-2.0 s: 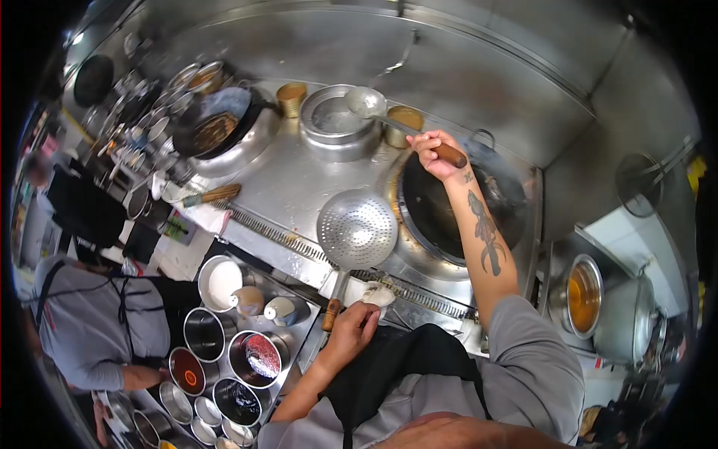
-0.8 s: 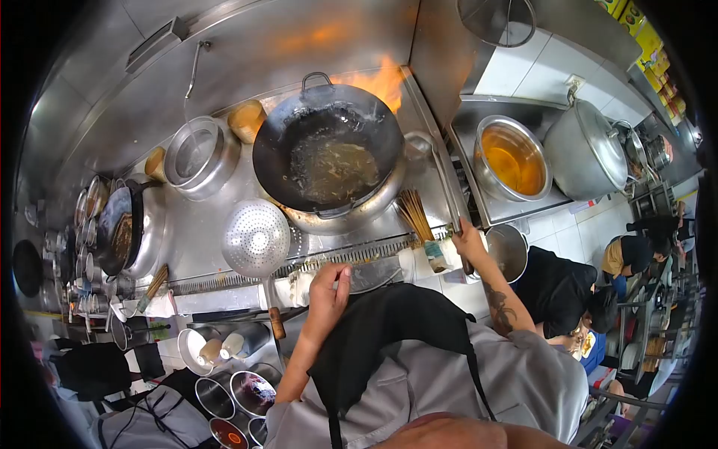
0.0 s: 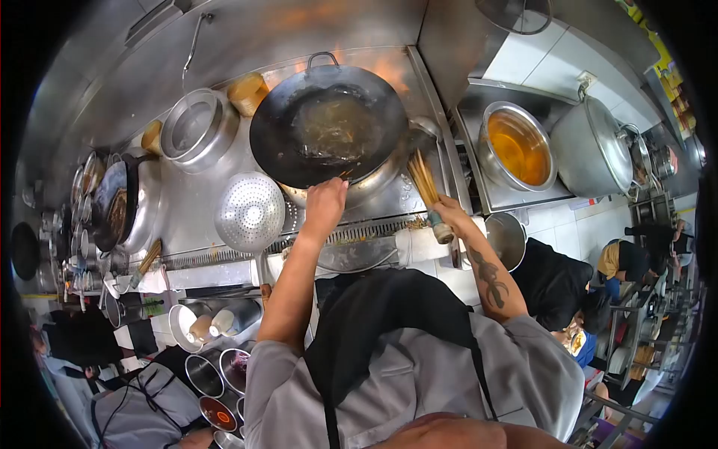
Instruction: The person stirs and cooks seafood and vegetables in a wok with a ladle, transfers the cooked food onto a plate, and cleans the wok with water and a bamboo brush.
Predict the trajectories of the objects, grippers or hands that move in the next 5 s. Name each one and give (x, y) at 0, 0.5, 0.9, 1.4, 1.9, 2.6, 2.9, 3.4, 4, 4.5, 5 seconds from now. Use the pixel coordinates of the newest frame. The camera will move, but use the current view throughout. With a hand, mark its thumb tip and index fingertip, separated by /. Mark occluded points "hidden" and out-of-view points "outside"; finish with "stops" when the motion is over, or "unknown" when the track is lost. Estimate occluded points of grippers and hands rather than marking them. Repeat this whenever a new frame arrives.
bamboo wok brush with green band: (430, 195) (402, 132) (292, 131) (299, 159) (364, 120) (292, 151) (377, 120) (329, 116) (335, 117) (371, 106) (294, 136)
left hand: (348, 182)/(341, 189) (341, 188)/(336, 187) (318, 279)/(313, 273) (337, 360)/(339, 364) (318, 352)/(323, 355) (324, 353)/(331, 356) (317, 345)/(323, 347) (335, 364)/(338, 367) (327, 362)/(331, 363) (330, 359)/(336, 362) (320, 357)/(324, 356)
right hand: (429, 204)/(430, 211) (426, 175)/(425, 156) (309, 138)/(312, 134) (317, 166)/(320, 158) (381, 126)/(385, 119) (307, 161)/(312, 155) (396, 130)/(400, 125) (345, 127)/(348, 120) (344, 125)/(350, 120) (390, 125)/(395, 117) (314, 147)/(316, 139)

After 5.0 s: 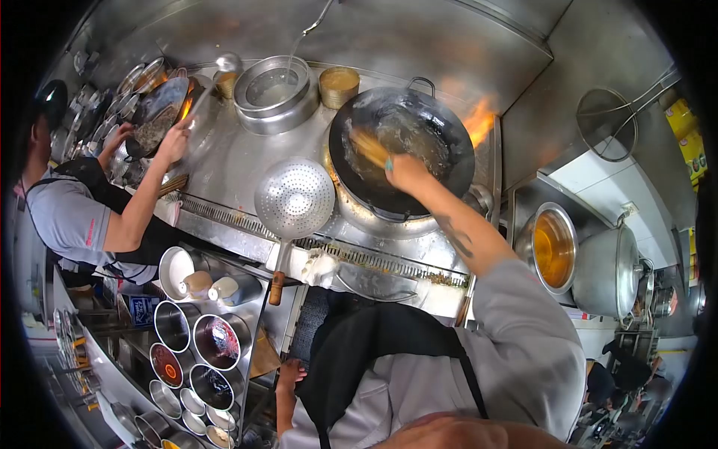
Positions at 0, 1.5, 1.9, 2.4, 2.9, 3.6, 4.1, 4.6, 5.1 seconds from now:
bamboo wok brush with green band: (375, 152) (421, 146) (445, 136) (377, 131) (413, 162) (395, 131) (414, 157) (443, 163) (411, 181)
left hand: (297, 360)/(301, 360) (300, 351)/(302, 356) (298, 333)/(300, 336) (302, 347)/(306, 350) (301, 338)/(303, 340) (300, 346)/(301, 347) (300, 345)/(303, 349) (298, 349)/(301, 352) (310, 345)/(307, 346)
right hand: (391, 172)/(395, 165) (433, 160)/(439, 157) (458, 153)/(463, 149) (388, 150)/(396, 147) (431, 177)/(436, 177) (405, 148)/(411, 150) (427, 171)/(434, 170) (459, 176)/(461, 170) (432, 194)/(435, 189)

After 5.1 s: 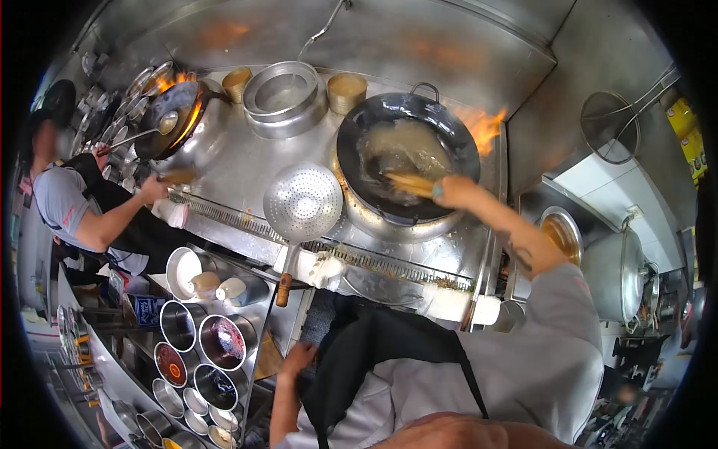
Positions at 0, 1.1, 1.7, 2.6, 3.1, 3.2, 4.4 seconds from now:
bamboo wok brush with green band: (417, 185) (384, 155) (451, 178) (441, 178) (435, 131) (389, 135) (422, 132)
left hand: (316, 347)/(313, 348) (417, 227)/(407, 230) (416, 228)/(407, 228) (315, 313)/(313, 306) (315, 312)/(312, 304) (319, 314)/(318, 307) (317, 302)/(313, 295)
right hand: (438, 198)/(441, 193) (398, 174)/(403, 169) (464, 188)/(472, 185) (458, 185)/(465, 179) (449, 145)/(456, 142) (409, 154)/(415, 152) (433, 150)/(439, 149)

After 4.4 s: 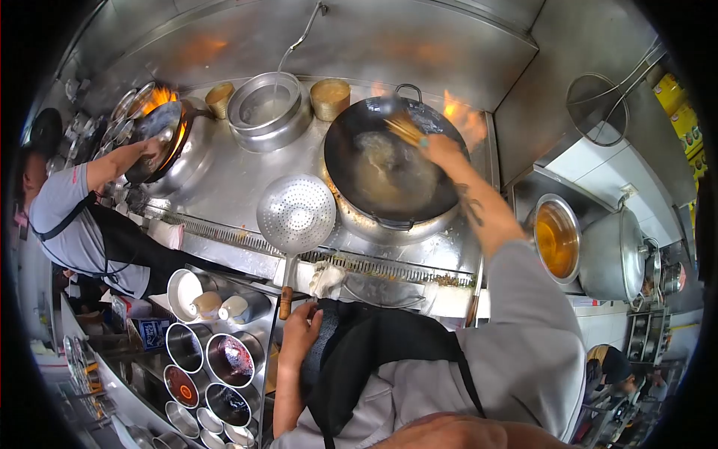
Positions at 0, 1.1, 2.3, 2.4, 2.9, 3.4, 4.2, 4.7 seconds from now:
bamboo wok brush with green band: (409, 132) (440, 159) (376, 156) (382, 183) (432, 185) (428, 134) (500, 186) (472, 267)
crumpled white cloth: (326, 278) (319, 303) (291, 342) (286, 347) (295, 331) (286, 340) (381, 239) (394, 227)
left hand: (320, 313)/(315, 306) (325, 312)/(322, 288) (271, 339)/(303, 321) (265, 344)/(298, 325) (277, 326)/(307, 312) (263, 337)/(298, 322) (366, 217)/(389, 227) (399, 212)/(402, 216)
right hand: (422, 150)/(428, 148) (454, 169)/(456, 160) (395, 173)/(397, 169) (407, 194)/(410, 187) (449, 194)/(452, 187) (439, 145)/(446, 142) (506, 229)/(515, 215) (479, 282)/(468, 287)

